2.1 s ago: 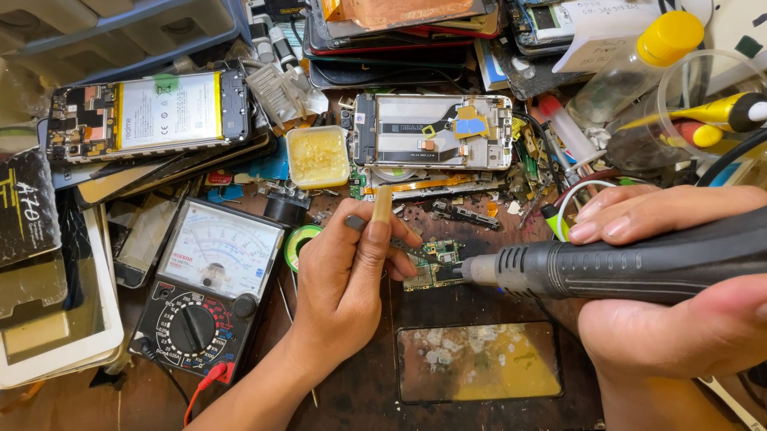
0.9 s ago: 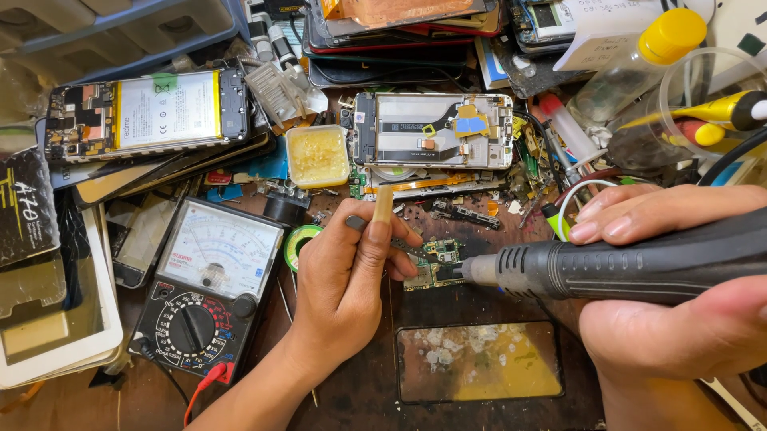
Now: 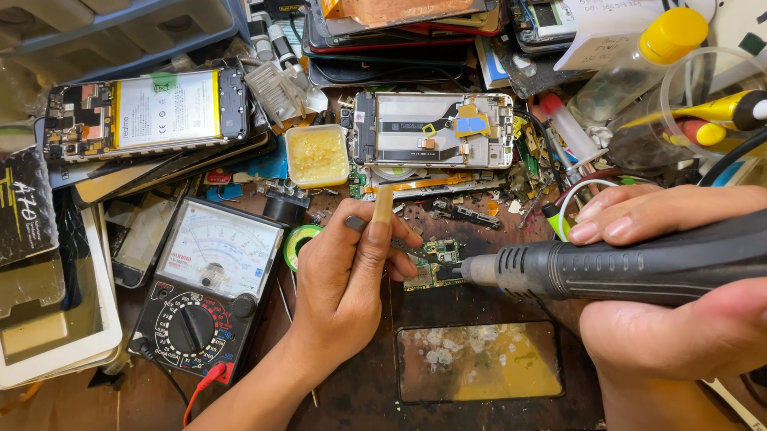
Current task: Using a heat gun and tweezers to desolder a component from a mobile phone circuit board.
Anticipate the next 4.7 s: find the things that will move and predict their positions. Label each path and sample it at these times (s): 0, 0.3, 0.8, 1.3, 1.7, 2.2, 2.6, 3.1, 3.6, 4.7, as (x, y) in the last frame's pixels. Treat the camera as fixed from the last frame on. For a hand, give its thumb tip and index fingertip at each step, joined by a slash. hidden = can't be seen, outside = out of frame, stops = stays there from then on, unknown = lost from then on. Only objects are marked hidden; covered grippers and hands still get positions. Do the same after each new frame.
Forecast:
right hand: (761, 303)/(642, 238) (760, 316)/(659, 214) (743, 314)/(625, 241) (750, 307)/(634, 241) (757, 308)/(638, 238) (762, 307)/(642, 242) (756, 307)/(642, 242) (755, 307)/(642, 242) (754, 303)/(642, 240) (753, 302)/(645, 237)

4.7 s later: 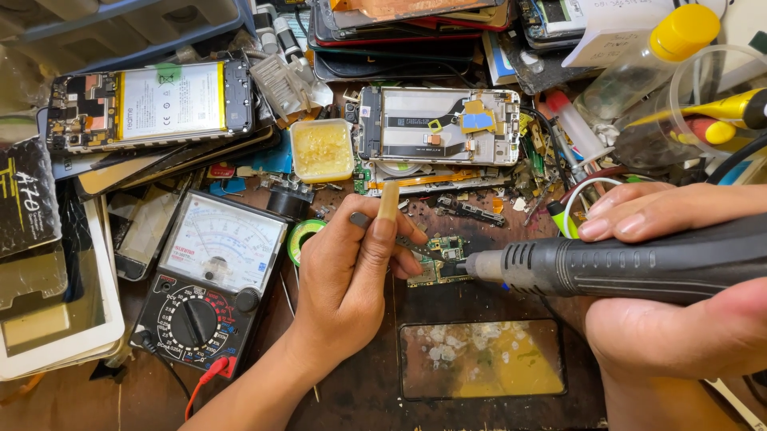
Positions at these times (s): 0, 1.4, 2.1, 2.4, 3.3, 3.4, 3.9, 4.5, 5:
right hand: (766, 300)/(654, 234) (764, 294)/(652, 238) (766, 294)/(651, 238) (760, 294)/(651, 238) (754, 312)/(636, 238) (763, 309)/(650, 236) (759, 321)/(634, 241) (761, 320)/(639, 241) (763, 306)/(650, 241)

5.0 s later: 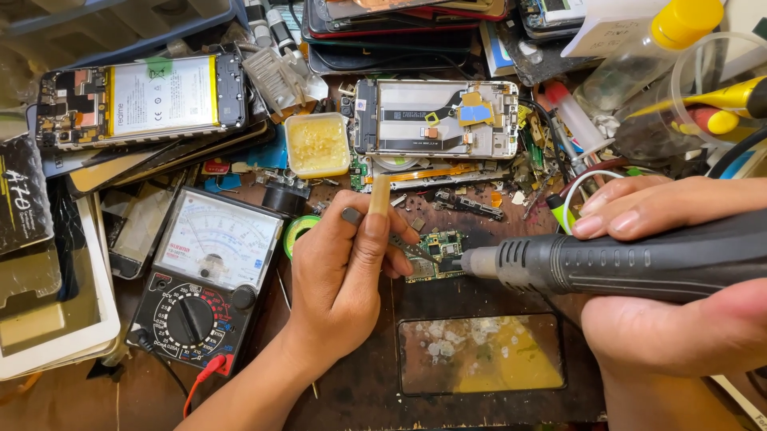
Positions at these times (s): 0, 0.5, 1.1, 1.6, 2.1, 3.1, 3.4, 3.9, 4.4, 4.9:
black heat gun: (618, 265) (626, 265) (652, 260) (630, 259) (620, 260) (612, 259) (615, 259) (617, 254) (622, 257) (627, 261)
right hand: outside/(651, 234) outside/(637, 224) outside/(756, 170) outside/(647, 221) (765, 276)/(641, 223) (760, 274)/(639, 222) (762, 281)/(640, 225) (759, 273)/(638, 218) outside/(645, 222) outside/(745, 159)

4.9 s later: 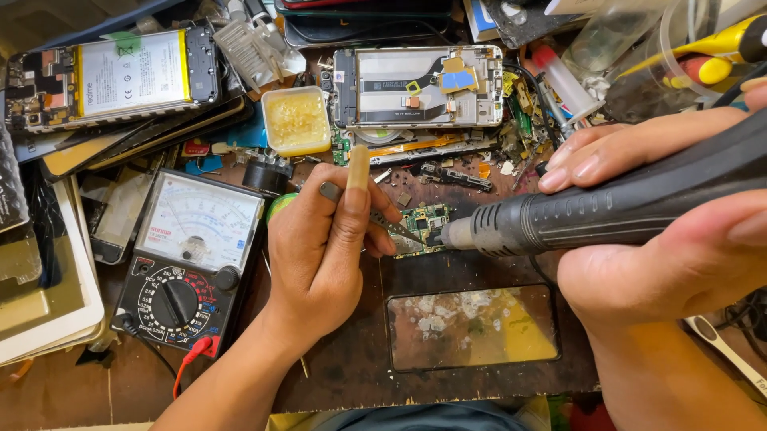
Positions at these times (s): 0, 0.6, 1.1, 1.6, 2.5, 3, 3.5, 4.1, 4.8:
right hand: (766, 210)/(729, 93) (762, 219)/(719, 106) (761, 215)/(719, 103) (762, 218)/(718, 102) (765, 219)/(720, 100) (764, 219)/(725, 100) (766, 200)/(632, 180) stops

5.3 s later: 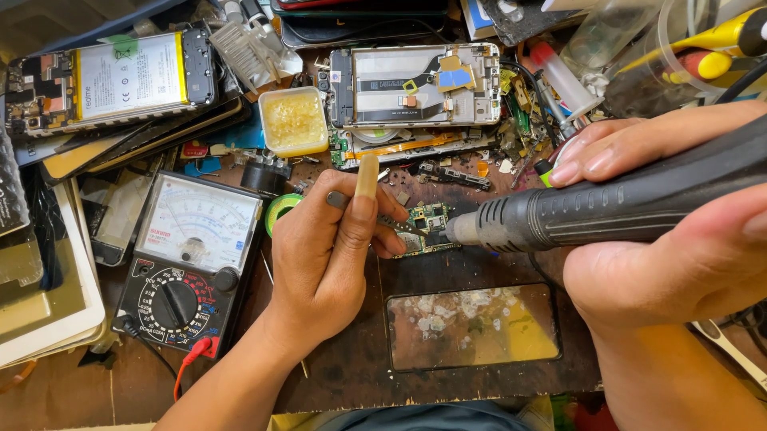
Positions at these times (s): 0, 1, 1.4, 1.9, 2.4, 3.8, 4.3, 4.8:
dark metal tweezers: (380, 218) (376, 216) (362, 207) (365, 210) (367, 211) (370, 210) (372, 212) (375, 214)
left hand: (364, 198)/(385, 209) (360, 196)/(379, 210) (344, 188)/(364, 199) (350, 188)/(373, 203) (352, 190)/(374, 205) (354, 191)/(376, 206) (356, 192)/(378, 206) (360, 193)/(381, 209)
right hand: (762, 200)/(632, 174) outside/(707, 90) (764, 219)/(725, 98) (753, 209)/(731, 106) outside/(740, 100) outside/(736, 95) outside/(728, 103) outside/(701, 104)

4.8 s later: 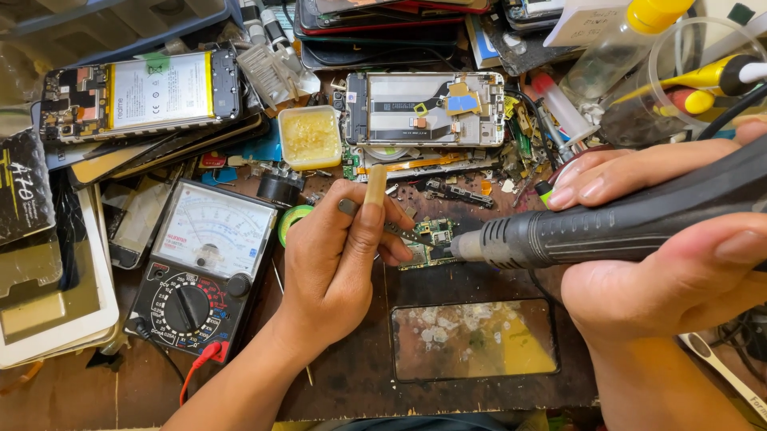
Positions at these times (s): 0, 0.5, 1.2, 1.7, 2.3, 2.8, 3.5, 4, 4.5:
right hand: (749, 228)/(687, 137) (739, 231)/(689, 134) (745, 228)/(668, 143) (742, 224)/(682, 135) (752, 228)/(706, 124) (750, 222)/(715, 122) (745, 220)/(698, 132) (749, 224)/(694, 125) (745, 221)/(688, 131)

